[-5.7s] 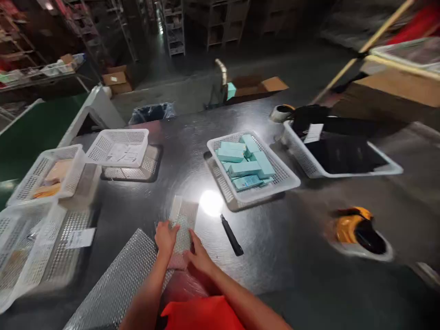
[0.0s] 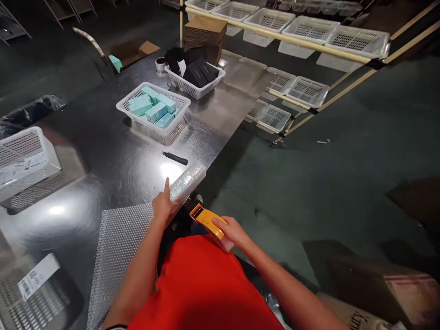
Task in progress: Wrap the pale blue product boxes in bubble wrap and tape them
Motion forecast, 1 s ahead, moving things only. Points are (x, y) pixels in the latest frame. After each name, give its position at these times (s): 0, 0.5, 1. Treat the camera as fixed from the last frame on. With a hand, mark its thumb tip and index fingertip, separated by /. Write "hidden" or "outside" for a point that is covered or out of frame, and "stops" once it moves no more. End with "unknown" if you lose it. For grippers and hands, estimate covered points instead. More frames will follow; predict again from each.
bubble-wrapped bundle of pale blue boxes: (184, 184) (189, 182) (192, 180)
yellow tape dispenser: (210, 225) (199, 212) (199, 208)
left hand: (178, 202)/(167, 182) (191, 196)/(178, 174) (194, 188)/(186, 170)
right hand: (213, 221)/(216, 231) (194, 200)/(198, 207) (198, 195)/(202, 200)

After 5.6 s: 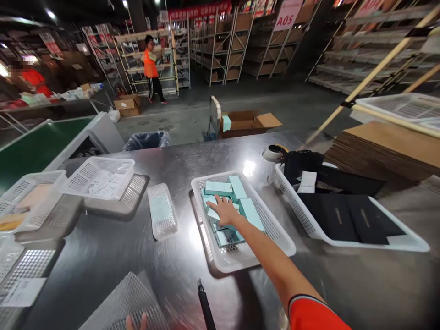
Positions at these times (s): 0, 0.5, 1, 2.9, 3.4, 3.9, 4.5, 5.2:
bunch of pale blue product boxes: (225, 229) (211, 288) outside outside outside outside (110, 311) (108, 311)

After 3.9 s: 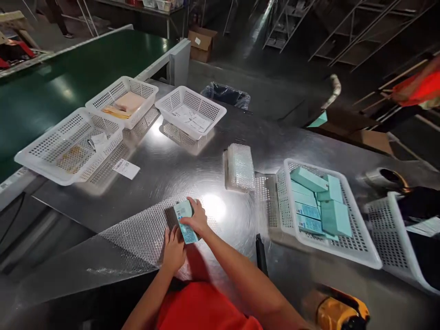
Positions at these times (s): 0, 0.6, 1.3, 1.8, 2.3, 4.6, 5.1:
bunch of pale blue product boxes: (186, 221) (188, 216) (186, 215) (185, 215) (185, 217) (168, 234) (176, 229)
bubble wrap roll with unrolled length: (137, 238) (132, 237) (134, 234) (138, 233) (140, 235) (98, 262) (105, 250)
left hand: (187, 246)/(188, 233) (172, 252)/(172, 236) (174, 251)/(173, 234) (172, 263)/(174, 246) (183, 234)/(190, 220) (160, 234)/(167, 236) (168, 231)/(165, 228)
right hand: (181, 220)/(187, 198) (176, 223)/(180, 203) (174, 221)/(178, 202) (172, 220)/(181, 197) (209, 207)/(211, 201) unknown

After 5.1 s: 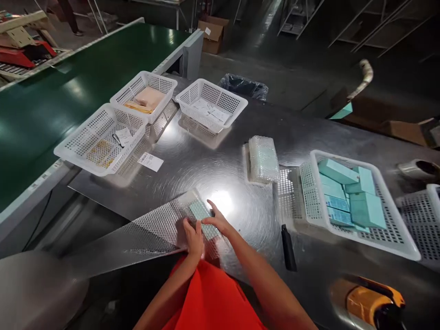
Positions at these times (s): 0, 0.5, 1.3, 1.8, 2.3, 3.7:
bunch of pale blue product boxes: (203, 219) (221, 209) (228, 207) (227, 205) hidden (252, 193)
bubble wrap roll with unrolled length: (148, 234) (151, 231) (142, 244) (140, 276) (137, 263) (197, 218)
left hand: (197, 220)/(192, 218) (223, 246)/(221, 236) (34, 306)/outside outside outside/(53, 329) unknown
right hand: (203, 220)/(207, 200) (222, 208)/(224, 194) (225, 202)/(226, 193) (223, 203)/(225, 193) unknown

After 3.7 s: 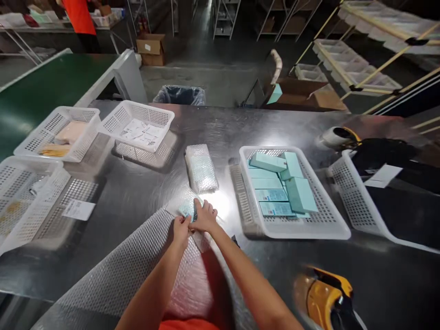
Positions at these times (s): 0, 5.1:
bunch of pale blue product boxes: (192, 211) (165, 236)
bubble wrap roll with unrolled length: (124, 270) outside
right hand: (191, 217)/(196, 198) (159, 252)/(167, 231)

